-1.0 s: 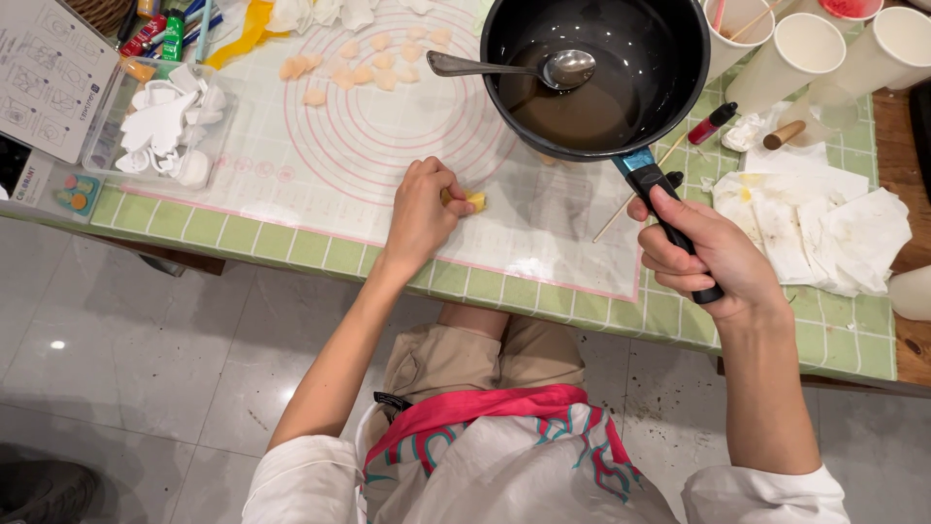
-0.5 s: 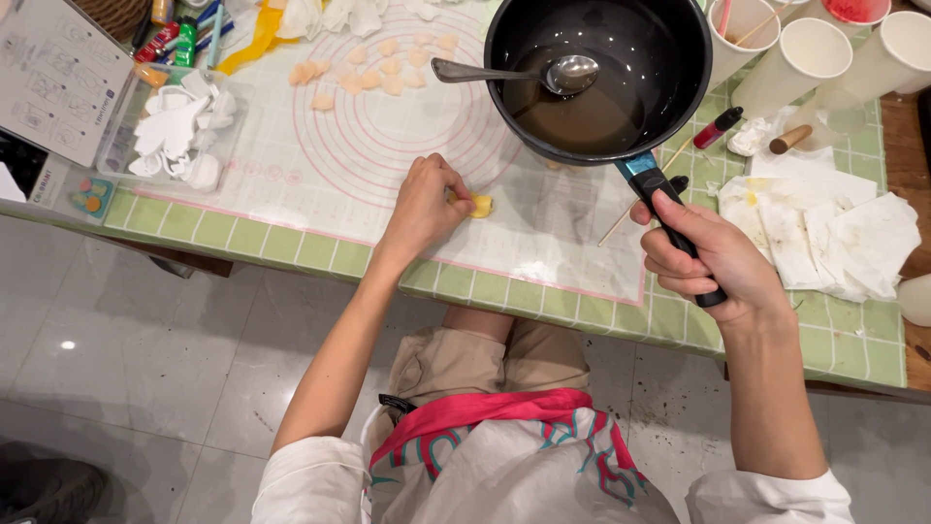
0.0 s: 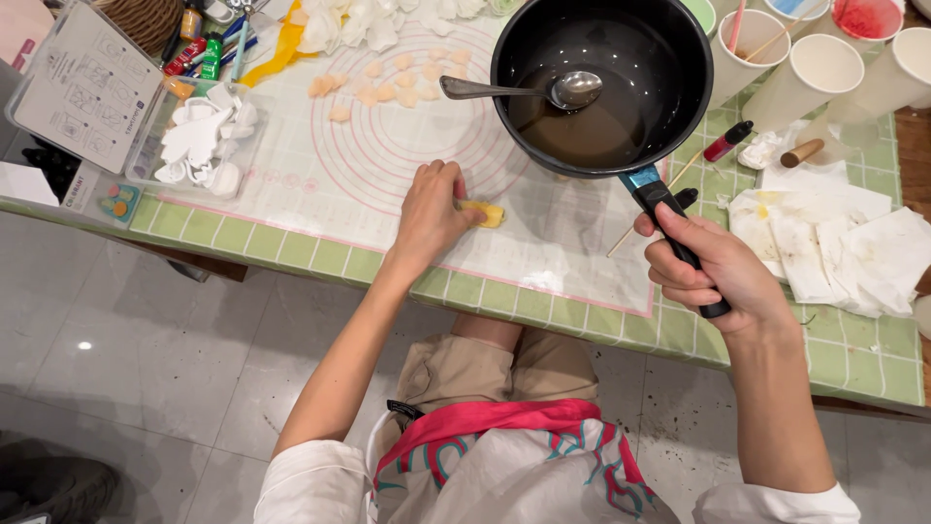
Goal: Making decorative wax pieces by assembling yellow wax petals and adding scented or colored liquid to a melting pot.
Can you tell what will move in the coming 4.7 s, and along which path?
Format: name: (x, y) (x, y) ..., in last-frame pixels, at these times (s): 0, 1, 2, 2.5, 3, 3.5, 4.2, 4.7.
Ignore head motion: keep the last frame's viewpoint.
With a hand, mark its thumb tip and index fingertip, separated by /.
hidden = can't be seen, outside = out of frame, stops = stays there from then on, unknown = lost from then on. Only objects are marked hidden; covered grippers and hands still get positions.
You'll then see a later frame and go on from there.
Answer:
black saucepan with metal spoon: (602, 80) (608, 86) (654, 71) (645, 72) (618, 39) (694, 51) (665, 73) (664, 80)
yellow wax piece: (484, 214) (487, 215) (485, 210) (484, 200) (886, 143) outside hidden hidden
left hand: (481, 222)/(460, 205) (474, 224)/(481, 192) (486, 218)/(483, 199) (487, 209)/(480, 191) (871, 123)/(881, 94) outside (477, 155)/(454, 172) (482, 209)/(486, 208)
right hand: (669, 209)/(647, 237) (672, 210)/(651, 235) (711, 206)/(683, 234) (706, 207)/(675, 232) (720, 206)/(685, 229) (707, 201)/(682, 227) (716, 200)/(687, 228) (717, 212)/(689, 236)

